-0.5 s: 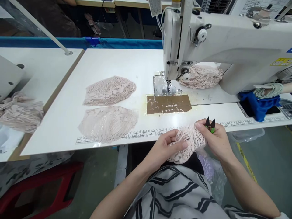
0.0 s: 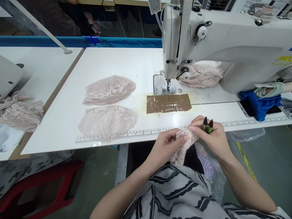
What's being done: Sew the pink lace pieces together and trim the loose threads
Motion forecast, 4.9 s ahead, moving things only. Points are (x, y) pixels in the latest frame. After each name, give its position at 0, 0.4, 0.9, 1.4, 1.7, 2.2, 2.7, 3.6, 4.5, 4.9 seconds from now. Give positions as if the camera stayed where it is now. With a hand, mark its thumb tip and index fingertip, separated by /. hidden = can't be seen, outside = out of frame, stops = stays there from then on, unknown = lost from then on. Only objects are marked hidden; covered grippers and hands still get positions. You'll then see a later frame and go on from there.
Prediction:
pink lace piece: (183, 145) (180, 144) (177, 136) (179, 134) (182, 138) (185, 136) (167, 150) (169, 145) stops
green thread snips: (208, 126) (223, 136) (213, 170) (224, 159) (214, 121) (212, 126) (191, 170) (189, 133) stops
left hand: (190, 136)/(181, 146) (180, 125)/(176, 137) (173, 116)/(173, 123) (177, 115)/(174, 124) (185, 121)/(179, 131) (180, 143)/(180, 141) (168, 140)/(172, 126) (171, 133)/(172, 123) (173, 131)/(173, 122) (172, 131)/(173, 123)
right hand: (190, 128)/(190, 130) (201, 137)/(201, 141) (194, 176)/(197, 186) (205, 162)/(201, 171) (195, 126)/(194, 109) (191, 127)/(191, 128) (190, 164)/(172, 167) (188, 137)/(182, 124) stops

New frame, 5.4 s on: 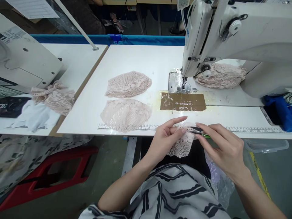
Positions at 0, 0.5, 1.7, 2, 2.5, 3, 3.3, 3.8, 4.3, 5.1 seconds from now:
green thread snips: (200, 133) (211, 131) (205, 135) (205, 135) (205, 137) stops
left hand: (188, 129)/(186, 118) (191, 131)/(189, 117) (192, 134)/(188, 120) (192, 134)/(189, 120) stops
right hand: (201, 136)/(198, 124) (195, 129)/(193, 121) (201, 137)/(202, 126) (200, 137)/(202, 127) (203, 139)/(204, 130) stops

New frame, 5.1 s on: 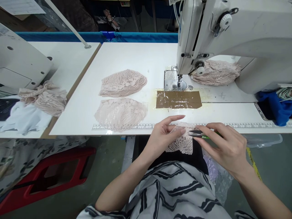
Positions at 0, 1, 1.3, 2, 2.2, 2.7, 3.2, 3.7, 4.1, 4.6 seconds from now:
pink lace piece: (182, 140) (181, 136) (181, 136) (181, 135) (181, 135) (187, 137) (189, 135) (190, 134) (180, 147) (178, 148)
green thread snips: (201, 134) (201, 135) (201, 135) (201, 135) (201, 135) (203, 120) (205, 113) (208, 111) (210, 149) (200, 140)
left hand: (187, 129)/(185, 118) (180, 121)/(181, 113) (180, 121)/(181, 113) (179, 120)/(182, 112) (180, 121)/(182, 112) (186, 124)/(189, 116) (194, 140)/(187, 119) (194, 141)/(189, 125) (181, 141)/(182, 142) (177, 141)/(180, 145)
right hand: (198, 137)/(199, 128) (197, 137)/(199, 129) (197, 137)/(198, 130) (197, 137)/(198, 129) (198, 138)/(197, 130) (188, 122)/(186, 122) (186, 118)/(191, 123) (188, 116)/(193, 121) (187, 161)/(189, 162) (198, 143)/(191, 133)

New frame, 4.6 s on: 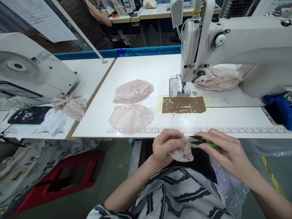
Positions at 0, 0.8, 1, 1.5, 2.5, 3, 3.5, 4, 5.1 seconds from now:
pink lace piece: (182, 150) (185, 151) (185, 151) (187, 152) (186, 147) (189, 138) (192, 119) (192, 115) (185, 96)
green thread snips: (204, 142) (203, 142) (203, 142) (202, 142) (253, 139) (221, 113) (197, 95) (225, 103) (229, 98)
left hand: (182, 143)/(185, 147) (182, 142)/(186, 146) (183, 144)/(186, 147) (186, 146)/(187, 148) (182, 141)/(185, 145) (183, 130)/(191, 129) (180, 117)/(181, 104) (183, 120)/(184, 107) (178, 98)/(180, 91)
right hand: (202, 146)/(195, 135) (202, 146)/(194, 135) (202, 145)/(194, 135) (202, 144)/(193, 136) (237, 139)/(235, 135) (253, 152)/(246, 140) (190, 99)/(189, 97) (220, 105)/(214, 98) (188, 94)/(184, 87)

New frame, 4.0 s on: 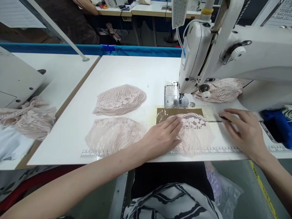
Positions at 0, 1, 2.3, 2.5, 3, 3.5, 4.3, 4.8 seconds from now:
pink lace piece: (193, 133) (184, 108) stops
green thread snips: (228, 119) (233, 116) stops
left hand: (181, 139)/(182, 123) (176, 111)/(178, 102) (181, 119)/(181, 108) stops
right hand: (223, 122)/(217, 114) (187, 106)/(182, 98) (187, 110)/(182, 102) (187, 109)/(183, 101) stops

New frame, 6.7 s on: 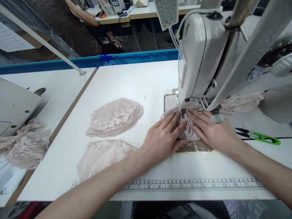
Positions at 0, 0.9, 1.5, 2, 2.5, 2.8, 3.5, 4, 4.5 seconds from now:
pink lace piece: (188, 127) (188, 124) (187, 122) (186, 121) (186, 121) (186, 121) (186, 120) (186, 119) (185, 117)
left hand: (188, 141)/(186, 121) (188, 141)/(186, 122) (180, 131)/(181, 130) (185, 141)/(185, 128) (182, 137)/(185, 128) (182, 137)/(185, 127) stops
right hand: (193, 125)/(189, 117) (198, 126)/(193, 123) (187, 134)/(187, 124) (193, 132)/(188, 132) (194, 133)/(188, 132) (194, 132)/(187, 133) (194, 133)/(187, 133) stops

